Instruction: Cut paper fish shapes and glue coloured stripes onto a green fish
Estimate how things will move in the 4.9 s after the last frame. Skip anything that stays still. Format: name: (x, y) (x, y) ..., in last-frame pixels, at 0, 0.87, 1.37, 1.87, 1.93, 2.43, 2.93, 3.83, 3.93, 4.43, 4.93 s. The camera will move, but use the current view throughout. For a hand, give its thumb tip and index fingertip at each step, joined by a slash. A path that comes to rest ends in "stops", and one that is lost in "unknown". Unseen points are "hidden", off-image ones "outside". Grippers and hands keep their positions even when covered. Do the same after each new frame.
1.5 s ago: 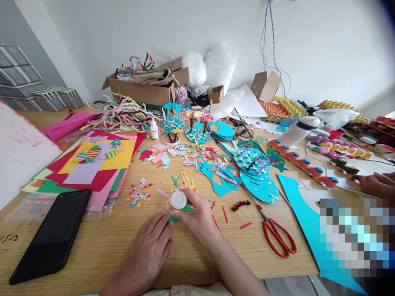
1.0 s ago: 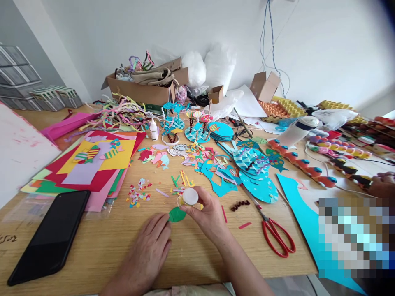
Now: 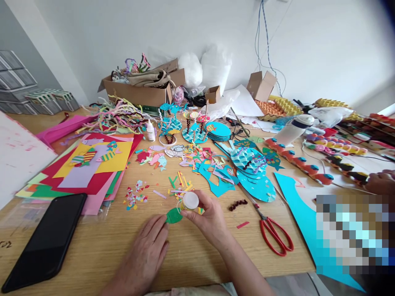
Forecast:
white glue bottle with yellow label: (190, 201) (209, 193) (200, 190) (181, 184) (183, 185) (215, 137) stops
left hand: (162, 239)/(171, 227) (163, 238)/(171, 227) (177, 220)/(179, 200) (184, 193)/(184, 182) (185, 191)/(183, 180) unknown
right hand: (180, 210)/(183, 201) (211, 196)/(211, 187) (208, 188)/(206, 187) (185, 200)/(187, 189) (185, 199)/(185, 188) (208, 142)/(212, 140) (212, 140)/(215, 139) (209, 203)/(204, 205) (210, 203)/(207, 207) (208, 198)/(201, 196) (205, 198)/(201, 200)

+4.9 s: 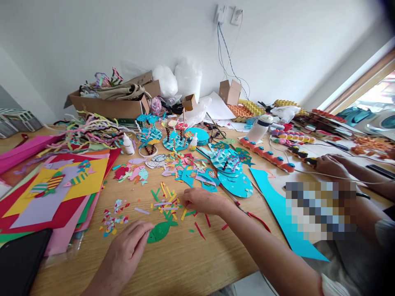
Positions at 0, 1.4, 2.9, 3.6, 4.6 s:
yellow paper strip: (184, 214) (174, 216) (161, 230) (161, 231) (161, 233)
left hand: (151, 232)/(156, 229) (173, 213)/(170, 215) (156, 221)/(157, 228) (156, 221)/(157, 227) (152, 216)/(156, 220)
right hand: (189, 206)/(186, 208) (179, 222)/(181, 225) (166, 239)/(167, 247) (165, 242)/(166, 249) (167, 253)/(167, 257)

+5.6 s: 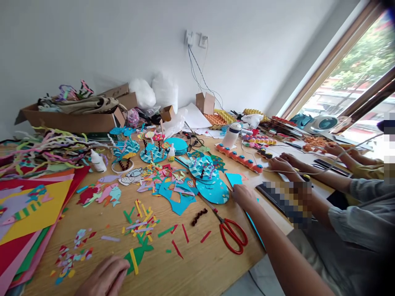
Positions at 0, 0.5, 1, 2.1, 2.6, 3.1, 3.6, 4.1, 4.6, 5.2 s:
thin wooden stick: (247, 215) (246, 197) (229, 194) (144, 223) (135, 230) (123, 217) (123, 218) (143, 223) (140, 231) (139, 240)
right hand: (229, 191)/(232, 189) (235, 179)/(237, 180) (239, 166)/(237, 164) (138, 245)/(134, 253) (134, 251)/(131, 259) (128, 234)/(130, 243) (128, 237)/(129, 248) (137, 240)/(133, 248) (133, 245)/(127, 252) (134, 249)/(128, 256)

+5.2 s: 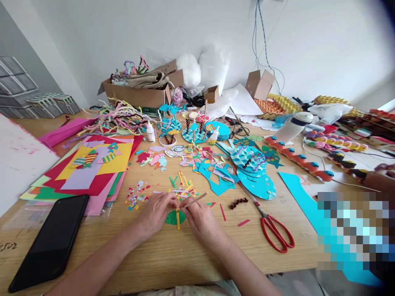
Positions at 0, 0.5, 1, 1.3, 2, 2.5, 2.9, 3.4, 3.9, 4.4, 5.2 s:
thin wooden stick: (194, 201) (190, 199) (194, 209) (197, 221) (241, 209) (239, 224) (243, 225) (249, 228) (238, 231) stops
red paper strip: (223, 212) (223, 212) (223, 212) (223, 212) (223, 212) (223, 212) (224, 215) (227, 214) (191, 189) (190, 205) (182, 206)
left hand: (163, 209)/(178, 203) (161, 207)/(178, 199) (167, 205)/(179, 203) (165, 207)/(178, 208) (164, 204)/(179, 197) (205, 211)/(208, 217) (222, 209)/(223, 215) (224, 207)/(226, 212) (190, 188)/(189, 192) (186, 205)/(189, 207) (180, 205)/(179, 209)
right hand: (183, 207)/(178, 210) (182, 206)/(177, 209) (184, 211)/(178, 217) (184, 219)/(180, 228) (239, 219)/(242, 229) (244, 231)/(243, 235) (248, 231)/(247, 236) (253, 234)/(252, 237) (242, 231)/(242, 235) (194, 210)/(192, 216) (193, 213)/(184, 213)

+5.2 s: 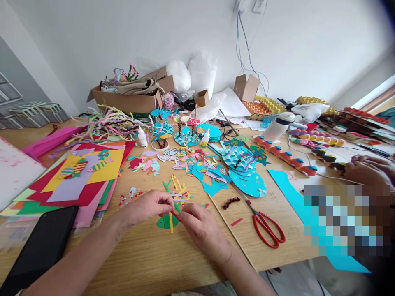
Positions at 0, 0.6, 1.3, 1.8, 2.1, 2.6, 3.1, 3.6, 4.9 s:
thin wooden stick: (231, 230) (231, 230) (231, 230) (231, 230) (231, 230) (231, 230) (231, 230) (231, 230) (228, 208)
red paper strip: (175, 210) (172, 211) (170, 218) (169, 222) stops
left hand: (173, 210)/(172, 214) (169, 202)/(168, 212) (170, 210)/(168, 214) (168, 212)/(167, 217) (168, 211)/(167, 216) (169, 211)/(167, 217) (167, 211)/(166, 217) (166, 208)/(168, 211) (150, 238)/(166, 232)
right hand: (185, 217)/(177, 217) (182, 222)/(176, 225) (176, 227)/(171, 230) (172, 229)/(171, 238) (174, 230)/(171, 238) (175, 230)/(171, 237) (173, 234)/(169, 237) (172, 234)/(169, 239) (230, 215)/(229, 218)

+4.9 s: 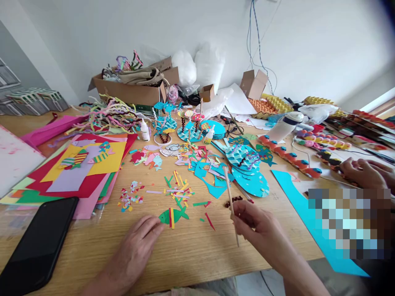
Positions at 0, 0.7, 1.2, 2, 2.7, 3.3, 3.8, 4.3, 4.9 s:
thin wooden stick: (232, 207) (185, 194) (179, 186) (179, 183) (177, 183) (176, 181) (178, 182) (177, 181) (186, 179)
left hand: (151, 234)/(167, 228) (161, 238)/(173, 229) (160, 236)/(173, 229) (160, 237)/(171, 228) (162, 235)/(173, 227) (162, 235)/(174, 228) (162, 234)/(173, 227) (162, 235)/(173, 227) (158, 237)/(172, 227)
right hand: (234, 214)/(232, 217) (177, 208)/(174, 210) (175, 201)/(173, 203) (176, 197)/(174, 198) (176, 201)/(174, 203) (175, 196)/(171, 198) (175, 197)/(173, 197) (174, 193)/(172, 193) (178, 192)/(177, 191)

